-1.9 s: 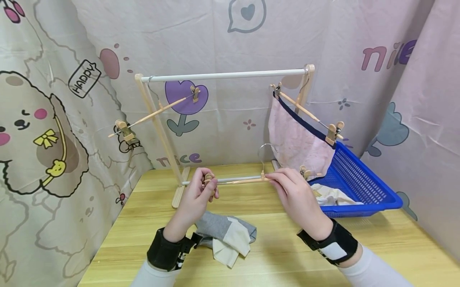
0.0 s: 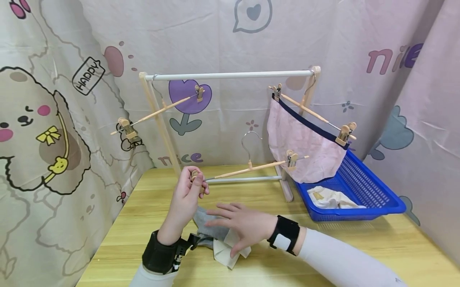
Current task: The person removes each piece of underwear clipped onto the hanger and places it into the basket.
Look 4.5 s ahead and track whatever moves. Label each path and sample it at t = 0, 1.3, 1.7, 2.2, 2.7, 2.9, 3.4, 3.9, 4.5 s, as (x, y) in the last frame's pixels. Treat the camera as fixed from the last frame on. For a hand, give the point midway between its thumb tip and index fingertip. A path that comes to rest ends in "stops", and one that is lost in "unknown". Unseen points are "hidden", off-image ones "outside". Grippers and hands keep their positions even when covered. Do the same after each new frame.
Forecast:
wooden clip hanger: (250, 169) (252, 170) (251, 170) (250, 169) (247, 167) (246, 166) (243, 164) (241, 162) (236, 161)
gray and cream underwear: (218, 237) (219, 241) (222, 241) (226, 244) (231, 245) (232, 243) (240, 230) (258, 215) (288, 197)
left hand: (204, 176) (203, 177) (202, 177) (200, 177) (197, 176) (196, 175) (193, 173) (191, 173) (186, 172)
right hand: (220, 244) (219, 250) (221, 246) (223, 247) (227, 244) (228, 243) (237, 229) (256, 212) (287, 195)

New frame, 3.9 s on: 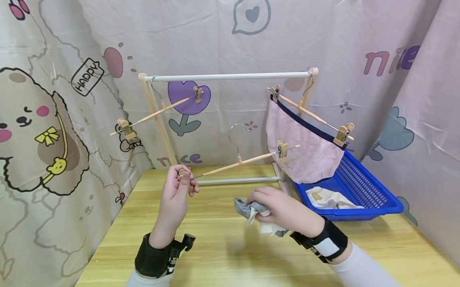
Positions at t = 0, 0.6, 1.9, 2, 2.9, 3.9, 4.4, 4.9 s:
wooden clip hanger: (240, 163) (235, 161) (230, 159) (229, 158) (216, 153) (209, 150) stops
gray and cream underwear: (257, 214) (286, 197) (343, 191) (345, 191) (357, 180) (346, 182) (338, 187) (334, 189)
left hand: (190, 173) (185, 172) (180, 169) (178, 169) (163, 167) (155, 167) unknown
right hand: (255, 213) (285, 195) (345, 189) (347, 189) (363, 173) (349, 173) (342, 181) (337, 188)

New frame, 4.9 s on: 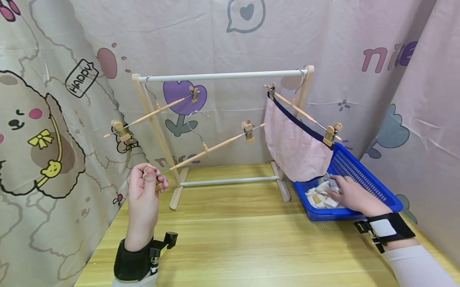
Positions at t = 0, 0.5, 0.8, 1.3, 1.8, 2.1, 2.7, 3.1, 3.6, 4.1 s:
wooden clip hanger: (207, 151) (208, 151) (208, 150) (208, 149) (209, 148) (209, 142) (205, 131) (205, 126) (202, 119) (198, 108)
left hand: (152, 169) (153, 169) (153, 169) (155, 168) (156, 166) (157, 158) (156, 148) (153, 143) (150, 136) (149, 121)
right hand: (335, 186) (333, 188) (332, 187) (332, 181) (329, 171) (333, 169) (322, 176) (312, 189) (301, 197) (294, 201)

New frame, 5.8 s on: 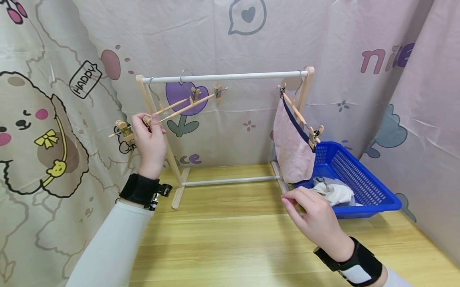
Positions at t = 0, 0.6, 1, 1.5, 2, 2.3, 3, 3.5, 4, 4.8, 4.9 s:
wooden clip hanger: (193, 104) (194, 108) (195, 109) (192, 110) (201, 110) stops
left hand: (152, 114) (155, 117) (156, 117) (152, 110) (151, 108) (166, 107) (231, 109) (284, 118) (324, 128) (345, 137) (344, 138)
right hand: (288, 203) (287, 201) (287, 202) (287, 201) (289, 202) (291, 201) (298, 200) (305, 200) (307, 199) stops

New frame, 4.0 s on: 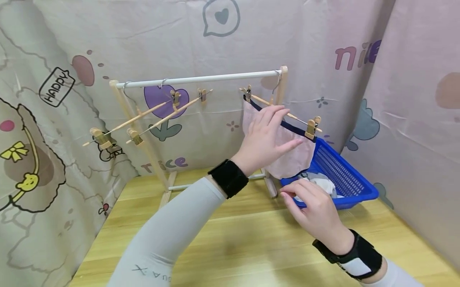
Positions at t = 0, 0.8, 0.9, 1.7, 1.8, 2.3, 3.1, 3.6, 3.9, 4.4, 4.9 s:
pink underwear with navy trim: (289, 158) (289, 158) (289, 158) (256, 130) (256, 129) (260, 114) (268, 125) (263, 143) (260, 143) (254, 132) (248, 134)
wooden clip hanger: (272, 105) (272, 105) (272, 105) (272, 107) (271, 107) (269, 108) (264, 111) (264, 109) (261, 109) (253, 97) (244, 100)
left hand: (300, 125) (320, 133) (319, 133) (317, 135) (314, 137) (296, 135) (270, 125) (255, 127) (249, 125) (235, 120) (222, 129)

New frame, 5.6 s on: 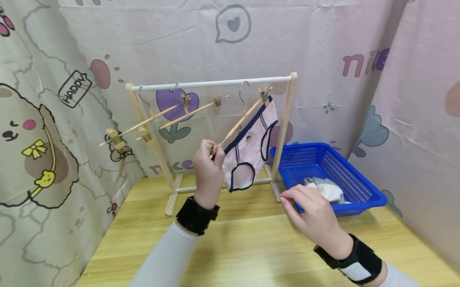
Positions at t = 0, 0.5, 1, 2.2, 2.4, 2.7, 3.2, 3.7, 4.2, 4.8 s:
pink underwear with navy trim: (249, 146) (247, 156) (244, 162) (241, 170) (240, 173) (237, 174) (235, 179) (238, 185) (240, 191) (241, 195)
wooden clip hanger: (245, 116) (242, 128) (238, 134) (234, 143) (233, 144) (230, 145) (230, 148) (236, 153) (241, 158) (242, 159)
left hand: (221, 148) (216, 160) (212, 169) (205, 176) (201, 174) (197, 173) (193, 172) (196, 175) (198, 175) (192, 169)
right hand: (286, 202) (285, 203) (283, 203) (278, 184) (279, 168) (279, 148) (277, 140) (273, 136) (276, 141) (283, 147)

